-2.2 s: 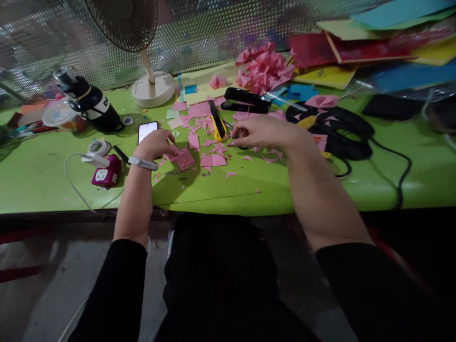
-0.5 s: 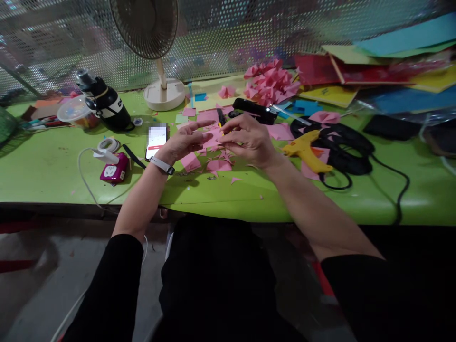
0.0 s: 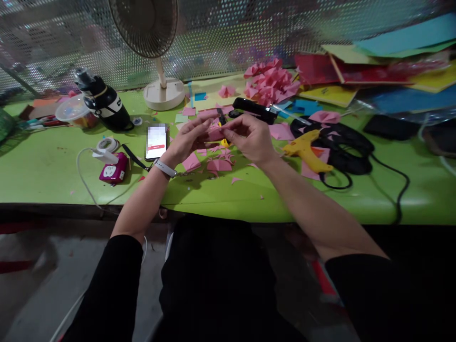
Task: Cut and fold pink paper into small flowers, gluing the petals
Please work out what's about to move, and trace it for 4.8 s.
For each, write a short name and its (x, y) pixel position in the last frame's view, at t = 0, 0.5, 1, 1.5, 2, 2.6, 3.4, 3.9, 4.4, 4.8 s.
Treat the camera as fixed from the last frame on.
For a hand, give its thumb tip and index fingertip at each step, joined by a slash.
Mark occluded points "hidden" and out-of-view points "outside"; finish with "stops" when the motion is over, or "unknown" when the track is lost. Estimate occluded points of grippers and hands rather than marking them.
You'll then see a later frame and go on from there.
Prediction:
left hand: (216, 127)/(219, 117) (221, 138)/(220, 120) (222, 137)/(219, 121) (220, 134)/(218, 128) (218, 130)/(216, 133) (220, 138)/(215, 137) (216, 143)/(215, 133) (214, 125)/(213, 133) (212, 124)/(209, 131) (216, 127)/(211, 135)
right hand: (219, 131)/(222, 132) (219, 131)/(223, 124) (220, 130)/(221, 132) (219, 129)/(219, 132) (219, 129)/(223, 131) (215, 137)/(220, 140) (219, 143)/(224, 144) (218, 131)/(223, 134) (220, 141)/(220, 132) (218, 139)/(217, 139)

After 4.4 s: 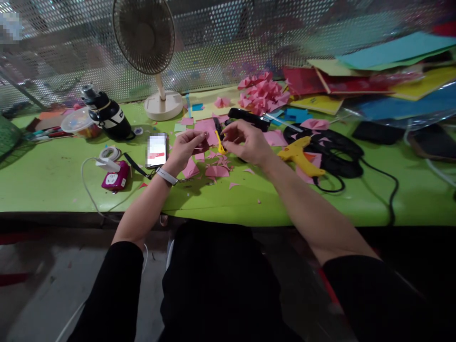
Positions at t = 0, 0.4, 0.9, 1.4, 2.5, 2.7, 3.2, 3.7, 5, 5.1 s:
small folded pink paper piece: (209, 139) (213, 139) (214, 143) (215, 138) (217, 137) (217, 137) (221, 143) (221, 147) (220, 151) (219, 151)
left hand: (210, 133)/(207, 139) (213, 136)/(209, 143) (214, 139)/(209, 142) (216, 139)/(213, 140) (217, 140)/(219, 140) (216, 140)/(218, 139) (219, 143)/(219, 145) (220, 147)/(219, 151) (222, 154)/(225, 162) (224, 155)/(226, 163)
right hand: (218, 149)/(217, 140) (216, 148)/(215, 147) (217, 147)/(214, 144) (216, 144)/(217, 142) (215, 140)/(220, 139) (215, 141)/(219, 139) (222, 132)/(229, 140) (216, 143)/(229, 152) (217, 148)/(229, 155) (216, 149)/(228, 155)

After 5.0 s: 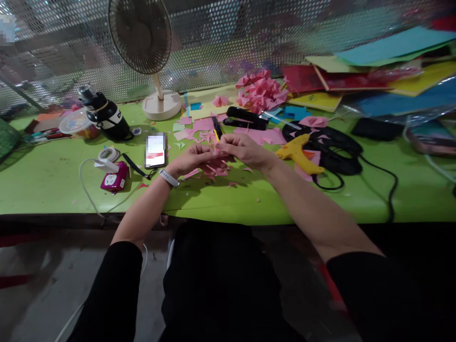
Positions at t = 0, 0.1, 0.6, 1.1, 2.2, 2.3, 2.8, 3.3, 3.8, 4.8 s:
small folded pink paper piece: (218, 150) (218, 150) (217, 150) (215, 147) (208, 140) (209, 139) (208, 138) (204, 137) stops
black-handled scissors: hidden hidden hidden hidden (239, 149) (240, 149) (241, 137) (219, 137) (220, 143) (220, 141)
left hand: (221, 153)/(224, 161) (222, 154)/(225, 163) (223, 156)/(223, 165) (218, 148)/(217, 157) (209, 137)/(209, 141) (209, 138)/(209, 142) (206, 136)/(207, 139) (198, 129)/(200, 132) (201, 130)/(203, 133) (199, 130)/(200, 134)
right hand: (215, 147)/(228, 154) (215, 148)/(227, 155) (214, 147)/(227, 155) (213, 143)/(221, 154) (243, 156)/(254, 157) (243, 156)/(252, 158) (240, 147)/(248, 143) (213, 152)/(225, 146) (215, 157)/(222, 151) (211, 151)/(221, 150)

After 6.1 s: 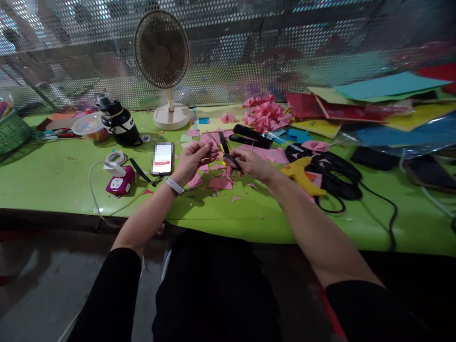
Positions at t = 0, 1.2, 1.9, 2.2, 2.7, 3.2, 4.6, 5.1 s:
small folded pink paper piece: (215, 148) (214, 148) (213, 147) (212, 147) (211, 146) (207, 144) (219, 151) (221, 160)
black-handled scissors: (229, 156) (229, 157) (230, 157) (230, 157) (230, 156) (242, 147) (244, 169) (244, 169)
left hand: (212, 144)/(212, 149) (212, 145)/(211, 149) (210, 145)/(210, 149) (210, 145)/(209, 148) (210, 144)/(208, 148) (204, 141)/(205, 143) (217, 154)/(221, 150) (226, 168)/(229, 151)
right hand: (220, 162)/(227, 164) (220, 162)/(230, 165) (220, 162)/(230, 166) (220, 163)/(231, 165) (219, 163)/(230, 166) (237, 154)/(247, 155) (236, 152)/(234, 153) (223, 166)/(219, 164)

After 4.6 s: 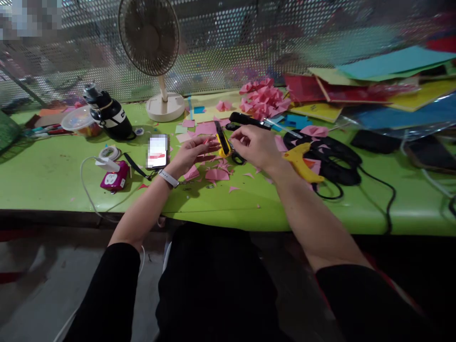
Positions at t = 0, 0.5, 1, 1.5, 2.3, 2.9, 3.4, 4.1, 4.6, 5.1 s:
small folded pink paper piece: (214, 142) (216, 151) (220, 156) (224, 142) (221, 150) (220, 151) (221, 149) stops
folded pink paper petal: (217, 175) (217, 175) (217, 175) (222, 172) (217, 152) stops
left hand: (212, 144)/(216, 140) (221, 159)/(224, 141) (221, 157)/(215, 160) (212, 177)/(208, 171) (213, 154)/(215, 149) (218, 154)/(213, 153) stops
right hand: (231, 142)/(230, 143) (219, 157)/(215, 155) (220, 156)/(227, 158) (228, 143)/(235, 146) (222, 153)/(228, 155) (218, 154)/(228, 154) (219, 152)/(225, 142) stops

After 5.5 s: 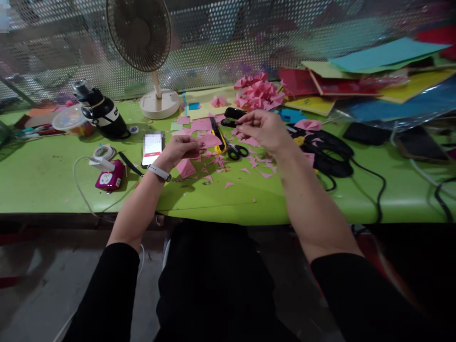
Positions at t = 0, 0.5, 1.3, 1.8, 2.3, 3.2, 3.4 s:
small folded pink paper piece: (239, 126) (266, 103) (268, 112) hidden hidden hidden hidden
folded pink paper petal: (208, 141) (194, 136) (197, 140) (199, 140) stops
left hand: (204, 145)/(201, 146) (191, 133)/(187, 136) (199, 140)/(196, 142) (198, 138)/(194, 139) (199, 138)/(195, 140) stops
right hand: (235, 130)/(238, 125) (263, 104)/(266, 102) (271, 120)/(269, 113) (227, 170)/(225, 170) (235, 143)/(233, 146) (248, 122)/(242, 122) (247, 129)/(242, 133)

